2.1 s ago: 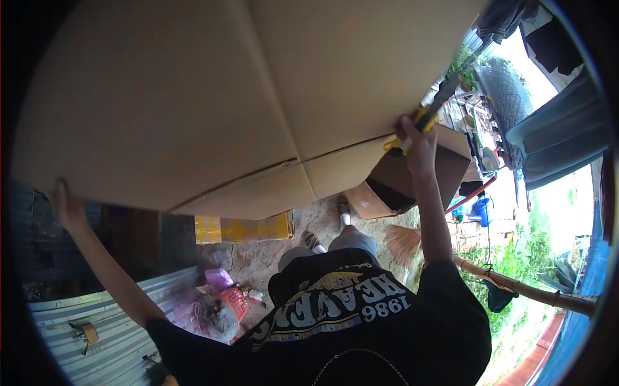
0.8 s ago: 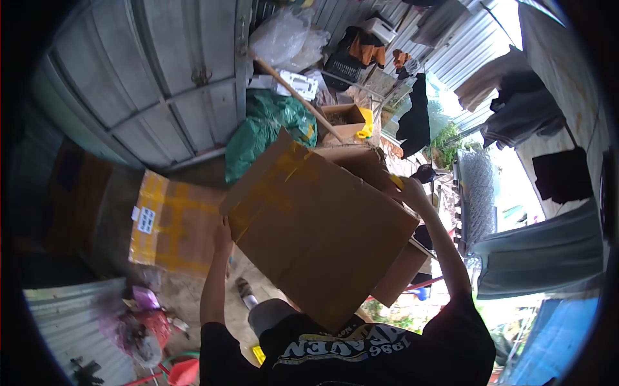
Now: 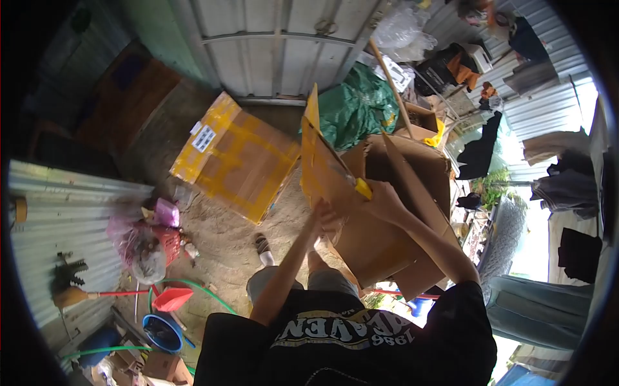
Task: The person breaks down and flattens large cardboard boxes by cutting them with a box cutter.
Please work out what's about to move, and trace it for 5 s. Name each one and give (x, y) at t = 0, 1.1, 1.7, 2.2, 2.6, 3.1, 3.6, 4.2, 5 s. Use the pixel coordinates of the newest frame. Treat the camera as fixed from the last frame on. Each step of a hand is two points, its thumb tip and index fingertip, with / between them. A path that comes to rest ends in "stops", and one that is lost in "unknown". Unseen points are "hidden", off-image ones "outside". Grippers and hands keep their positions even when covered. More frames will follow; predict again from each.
yellow box cutter: (362, 188) (310, 182) (282, 194) (277, 175) (274, 178) (279, 179) (308, 254) (347, 293) (392, 333)
flattened yellow-taped cardboard with white labels: (324, 169) (226, 151) (229, 161) (231, 154) (237, 153) stops
left hand: (320, 201)/(324, 199) (193, 187)/(196, 182) (198, 185)/(200, 185) (205, 157)/(196, 141) (206, 163)/(199, 143) (221, 174)/(221, 170) (210, 199)/(218, 195) (140, 221)/(136, 223) (245, 244)/(242, 241)
right hand: (360, 201)/(361, 190) (297, 190)/(306, 186) (272, 193)/(283, 194) (267, 181)/(281, 174) (266, 182)/(279, 174) (275, 180)/(280, 178) (297, 254)/(301, 252) (252, 347)/(251, 347) (394, 327)/(392, 326)

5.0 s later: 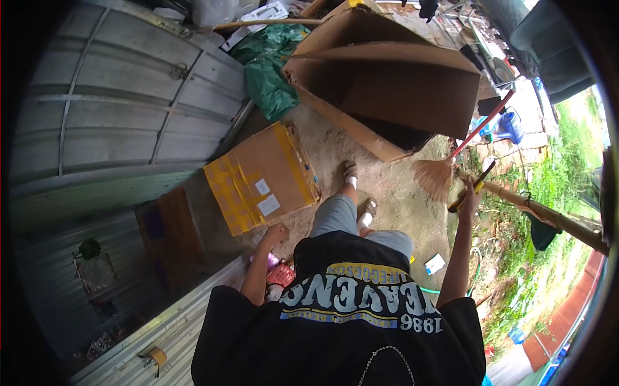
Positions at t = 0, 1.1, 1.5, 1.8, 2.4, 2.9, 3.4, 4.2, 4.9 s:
yellow box cutter: (474, 187) (470, 121) (474, 101) (466, 92) (415, 45) (221, 226) (194, 172) (276, 159) (301, 155)
flattened yellow-taped cardboard without labels: (406, 82) (407, 90) (415, 83) (416, 81) (305, 139) (251, 247) (228, 203) (245, 188) (270, 183)
left hand: (289, 230)/(287, 230) (386, 119)/(395, 100) (402, 116)/(408, 99) (395, 114)/(400, 93) (297, 255)/(278, 250) (324, 300)/(316, 291) (274, 262)/(271, 251) (267, 224)/(263, 231) (289, 212)/(281, 220)
right hand: (469, 179)/(468, 180) (471, 112)/(464, 118) (472, 84)/(465, 83) (484, 76)/(478, 77) (376, 76)/(358, 70) (237, 249)/(231, 231) (192, 189)/(190, 180) (269, 164)/(270, 159) (299, 161)/(300, 159)

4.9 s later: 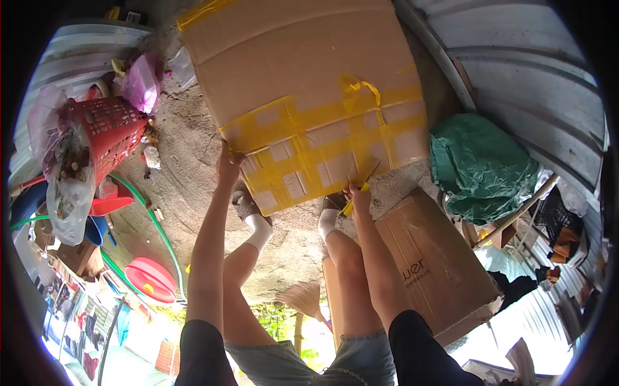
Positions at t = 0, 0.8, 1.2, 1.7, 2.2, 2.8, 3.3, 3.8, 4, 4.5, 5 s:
yellow box cutter: (362, 190) (359, 101) (391, 139) (459, 290) (418, 342) (302, 382) (258, 378) (225, 372) (214, 369) (151, 311) (169, 329)
flattened yellow-taped cardboard without labels: (309, 96) (315, 93) (327, 85) (327, 85) (327, 85) (327, 85) (327, 85) (327, 85) hidden hidden hidden
large open Sunflower cardboard box: (416, 275) (416, 275) (416, 275) (416, 275) (416, 275) (416, 275) (416, 275) (416, 275) (416, 275) (427, 267) (423, 264)
left hand: (242, 157)/(223, 137) (286, 134)/(264, 91) (224, 148)/(238, 125) unknown
right hand: (351, 183)/(353, 182) (350, 117)/(369, 86) (387, 152)/(397, 132) (450, 305)/(456, 293) (410, 347)/(413, 344) outside/(300, 380) unknown

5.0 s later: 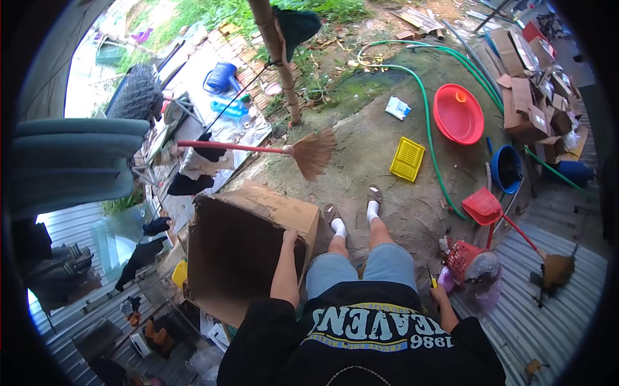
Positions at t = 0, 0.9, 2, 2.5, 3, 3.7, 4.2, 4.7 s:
yellow box cutter: (433, 282) (461, 254) (469, 214) (459, 255) (464, 266) (457, 262) (469, 232) (492, 199)
large open Sunflower cardboard box: (250, 253) (267, 225) (310, 170) (303, 166) (302, 183) (301, 183) (305, 189) (308, 200)
left hand: (297, 229)/(296, 231) (344, 247)/(349, 248) (325, 206)/(325, 205) (269, 266)/(269, 266) (285, 287)/(288, 283) (305, 286)/(300, 277) (326, 283)/(318, 276) (412, 219)/(405, 211)
right hand: (429, 289)/(433, 287) (458, 259)/(458, 258) (468, 223)/(469, 218) (460, 264)/(460, 260) (462, 275)/(461, 273) (455, 271)/(456, 269) (468, 241)/(469, 240) (492, 208)/(492, 207)

